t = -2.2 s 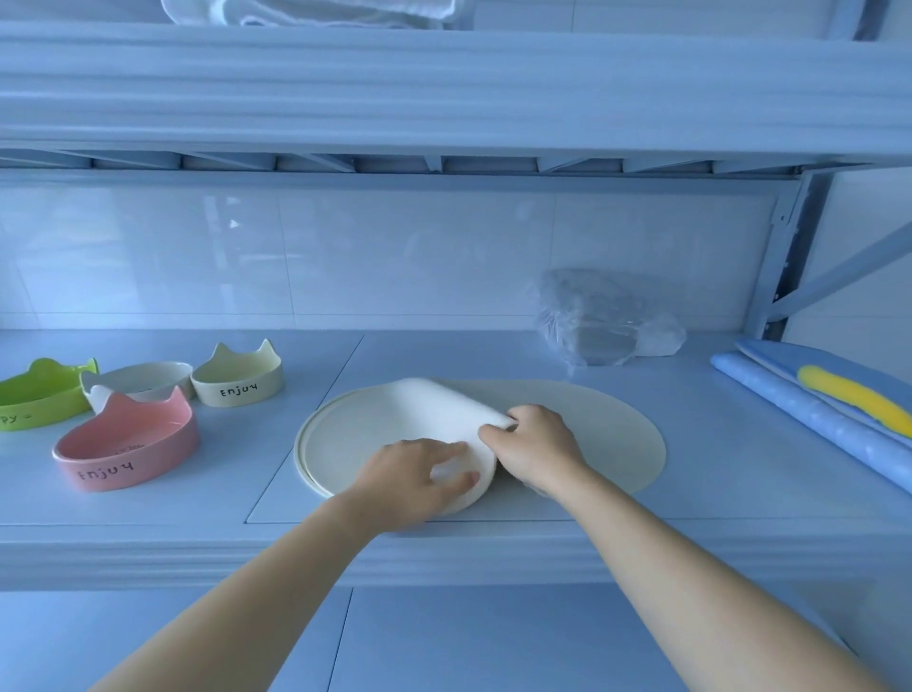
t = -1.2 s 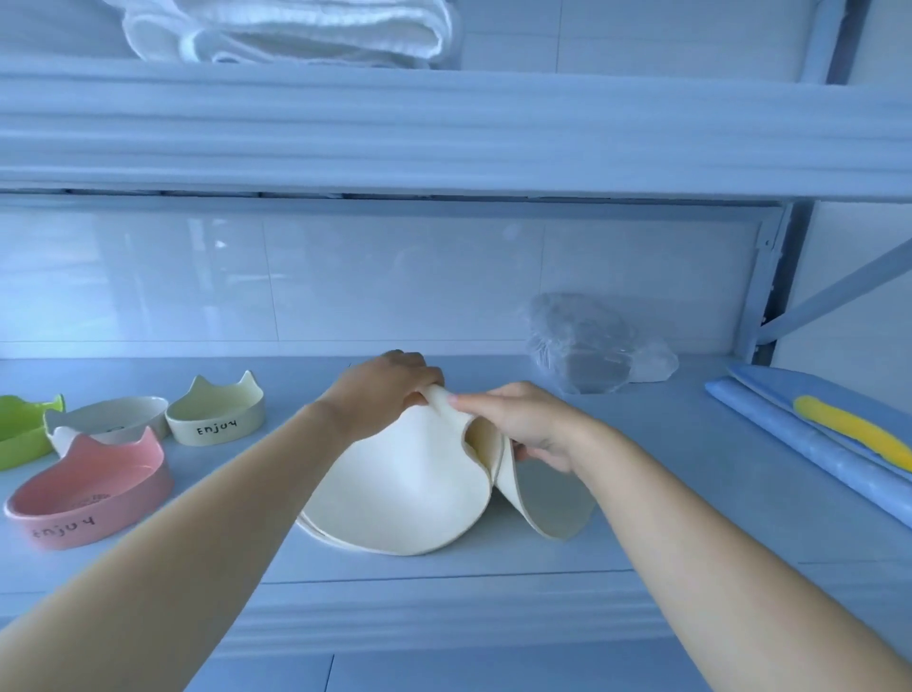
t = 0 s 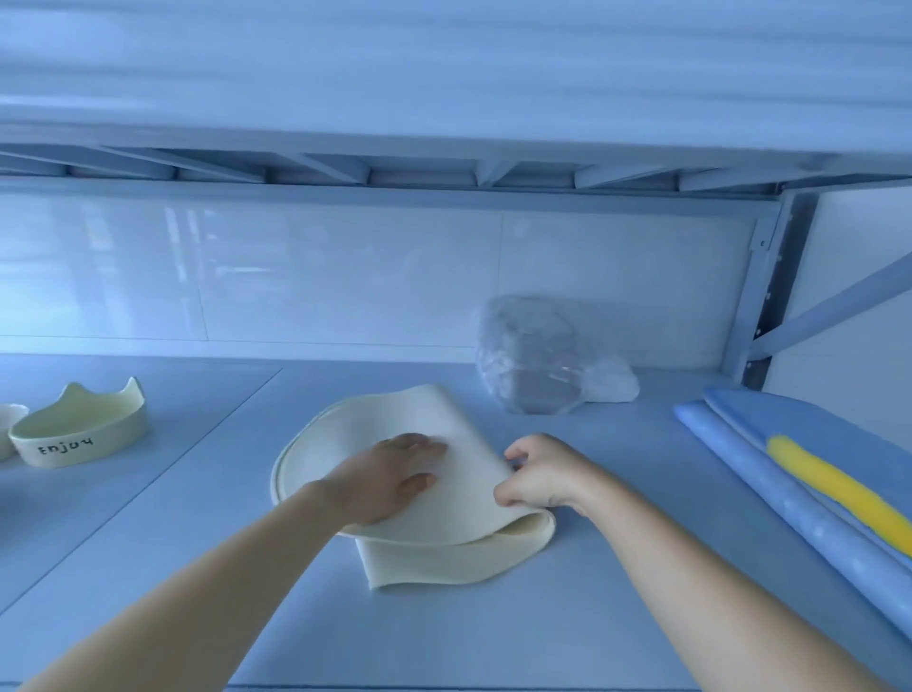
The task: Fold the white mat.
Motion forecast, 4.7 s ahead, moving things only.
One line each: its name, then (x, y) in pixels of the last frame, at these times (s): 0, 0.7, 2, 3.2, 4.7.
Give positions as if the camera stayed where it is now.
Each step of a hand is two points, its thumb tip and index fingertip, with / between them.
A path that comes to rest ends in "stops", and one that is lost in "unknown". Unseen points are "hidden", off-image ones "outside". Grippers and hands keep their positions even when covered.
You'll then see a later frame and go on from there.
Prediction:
left hand: (434, 472)/(443, 443) (406, 512)/(415, 469) (414, 523)/(426, 490) (358, 504)/(365, 501) (374, 556)/(384, 496)
right hand: (507, 502)/(507, 475) (468, 477)/(500, 491) (559, 494)/(494, 468) (394, 533)/(420, 518) (421, 522)/(417, 523)

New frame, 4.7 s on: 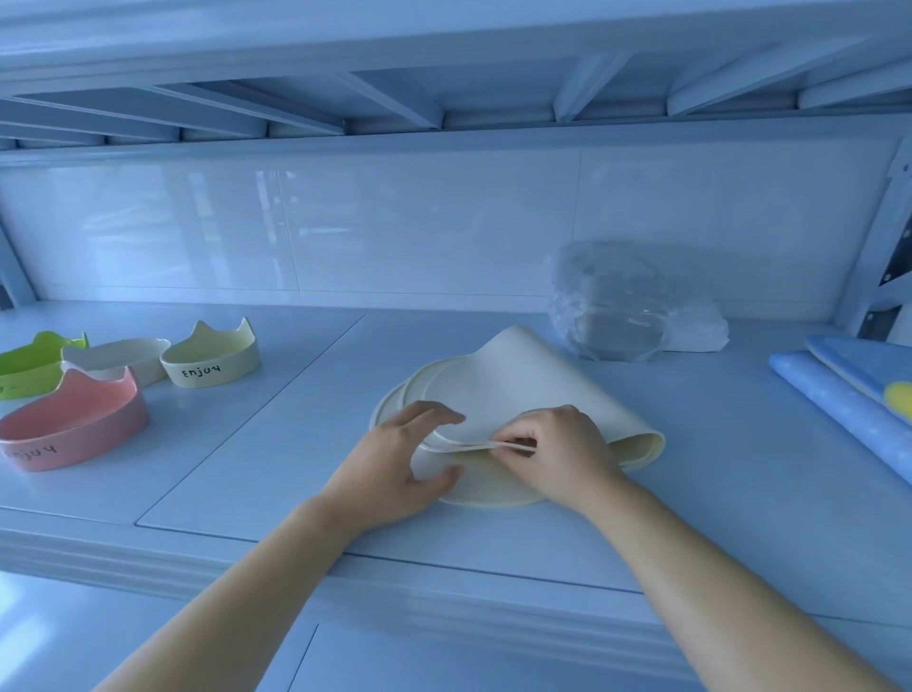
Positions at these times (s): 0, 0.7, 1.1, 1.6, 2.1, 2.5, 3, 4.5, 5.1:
white silicone mat: (506, 407) (500, 405) (500, 391) (488, 390) (479, 365) (478, 360) (477, 361) (504, 345) (487, 321)
left hand: (457, 466)/(465, 418) (491, 469)/(521, 441) (456, 433)/(483, 425) (440, 440)/(491, 413) (432, 394)/(483, 387) (448, 403)/(484, 373) (438, 392)/(486, 377) (448, 354)/(490, 339) (426, 331)/(453, 326)
right hand: (498, 444)/(494, 446) (562, 499)/(544, 440) (583, 447)/(543, 419) (591, 430)/(540, 411) (579, 397)/(531, 374) (576, 402)/(533, 376) (581, 406)/(535, 378) (568, 393)/(550, 381) (528, 372)/(505, 361)

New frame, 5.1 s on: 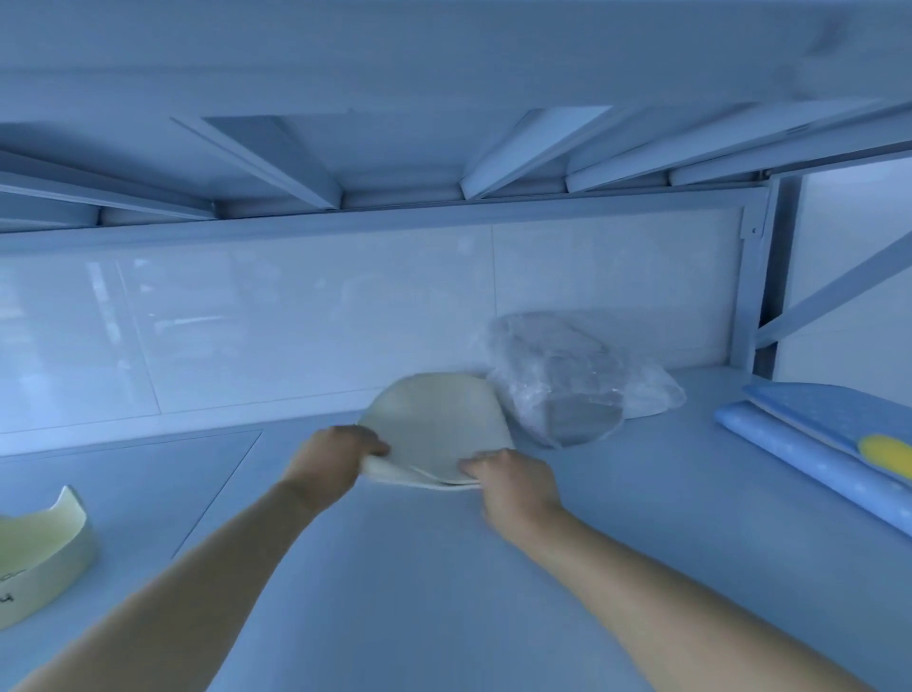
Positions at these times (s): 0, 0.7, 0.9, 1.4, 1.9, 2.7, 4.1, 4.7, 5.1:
white silicone mat: (435, 428) (416, 436) (421, 437) (414, 455) (418, 449) (421, 448) (418, 446) (424, 437) (431, 440)
left hand: (358, 455)/(389, 439) (373, 483)/(426, 450) (403, 497)/(426, 464) (411, 491)/(359, 475) (440, 522)/(373, 455) (385, 481)/(394, 463) (379, 499)/(412, 464) (373, 483)/(415, 452) (365, 480)/(405, 449)
right hand: (500, 487)/(467, 476) (498, 456)/(481, 464) (505, 479)/(469, 460) (457, 487)/(458, 466) (476, 468)/(490, 476) (488, 465)/(478, 467) (479, 492)/(459, 474) (502, 472)/(471, 468) (461, 488)/(459, 481)

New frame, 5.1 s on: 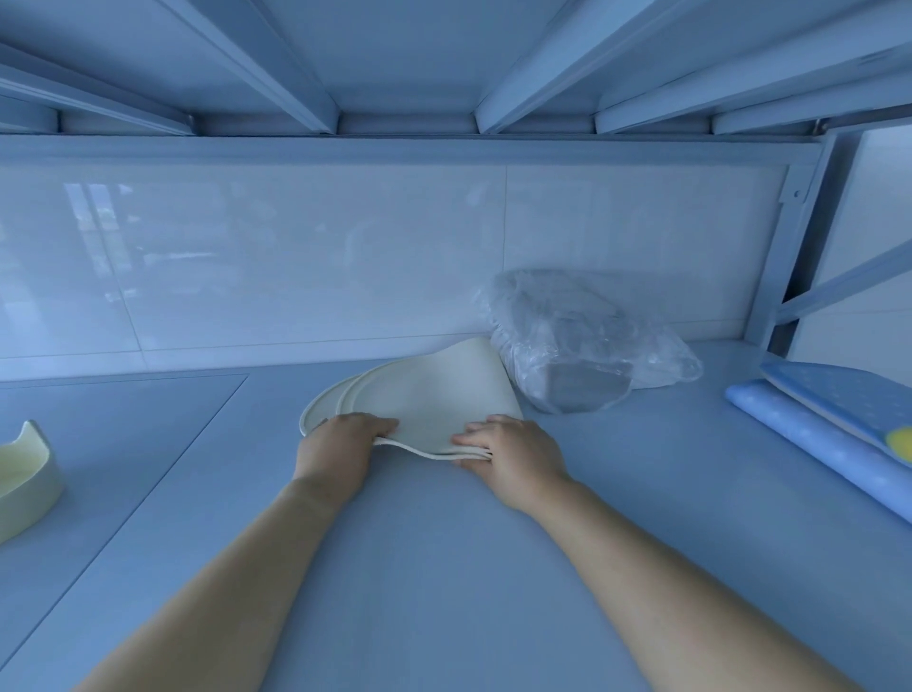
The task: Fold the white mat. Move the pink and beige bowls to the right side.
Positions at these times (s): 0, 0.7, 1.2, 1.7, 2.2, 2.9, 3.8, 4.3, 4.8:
pink cat-ear bowl: hidden hidden outside outside outside outside outside outside (176, 522)
beige cat-ear bowl: (26, 484) (26, 484) (26, 484) (26, 484) (26, 484) outside outside outside (364, 475)
left hand: (352, 436)/(397, 407) (412, 487)/(412, 457) (325, 546)/(333, 509) (210, 570)/(232, 533) outside outside outside outside (188, 567)/(221, 546)
right hand: (453, 452)/(452, 444) (444, 470)/(448, 444) (377, 528)/(371, 508) (279, 583)/(269, 568) outside outside outside outside (364, 534)/(372, 511)

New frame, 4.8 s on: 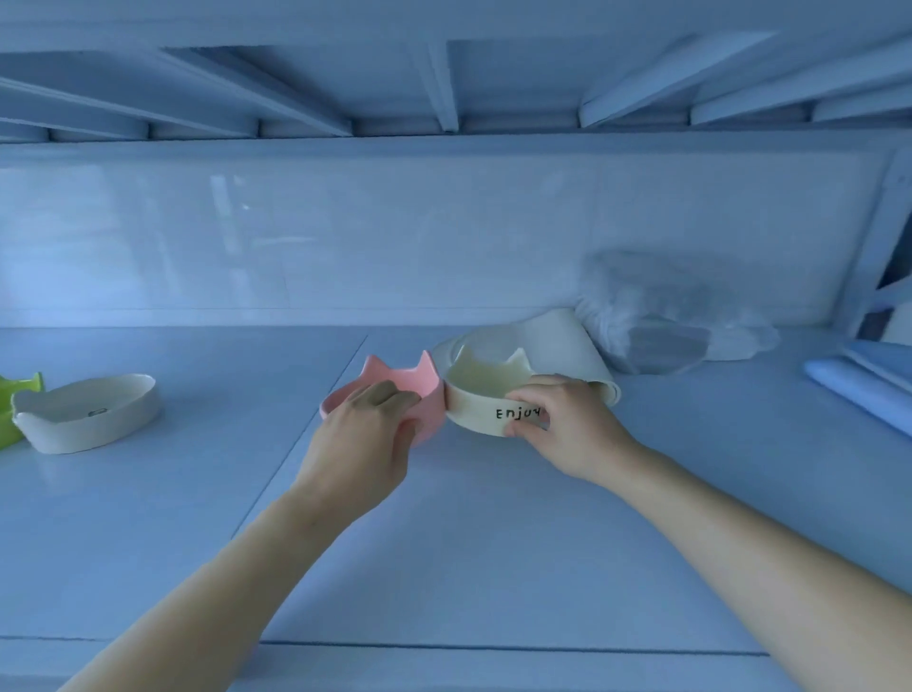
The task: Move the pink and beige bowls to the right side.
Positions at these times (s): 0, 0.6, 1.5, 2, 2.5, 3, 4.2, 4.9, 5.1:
pink cat-ear bowl: (388, 395) (588, 356) (633, 382) (637, 400) (636, 395) (633, 394) (628, 391) (659, 394) (659, 394)
beige cat-ear bowl: (493, 391) (736, 375) (788, 395) (802, 399) (803, 395) (806, 391) (817, 392) stops
left hand: (400, 420)/(411, 416) (621, 403)/(639, 392) (684, 445)/(707, 430) (701, 471)/(724, 450) (744, 421)/(734, 414) (711, 433)/(724, 413) (720, 423)/(729, 406) (627, 397)/(617, 377) (531, 405)/(525, 389)
right hand: (502, 422)/(506, 410) (754, 409)/(746, 391) (799, 431)/(788, 417) (812, 435)/(803, 418) (822, 431)/(806, 415) (793, 415)/(787, 411) (806, 423)/(794, 417) (644, 403)/(621, 384) (548, 410)/(531, 387)

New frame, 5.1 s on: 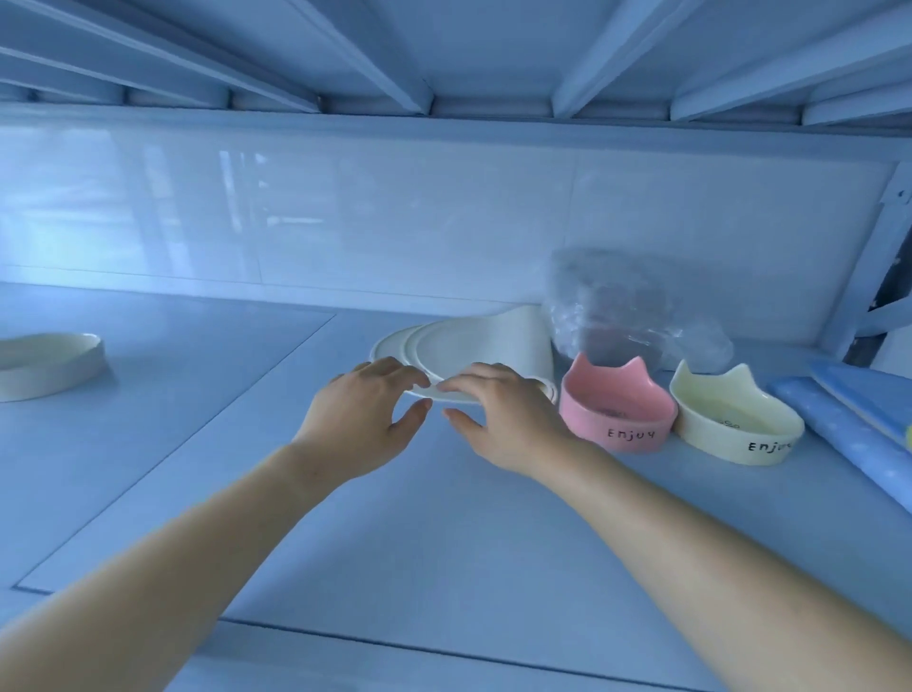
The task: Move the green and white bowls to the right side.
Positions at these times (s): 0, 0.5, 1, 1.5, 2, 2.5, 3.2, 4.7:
green cat-ear bowl: hidden outside outside outside outside outside outside (433, 423)
white cat-ear bowl: (46, 365) (46, 365) (46, 365) (55, 373) (60, 379) (54, 379) (109, 369) (560, 446)
left hand: (425, 396)/(428, 379) (87, 399)/(103, 382) outside outside outside outside outside (468, 470)/(479, 445)
right hand: (445, 403)/(435, 378) (118, 410)/(119, 388) outside (8, 381)/(3, 379) (15, 405)/(24, 401) outside/(6, 407) (28, 397)/(30, 403) (548, 488)/(560, 490)

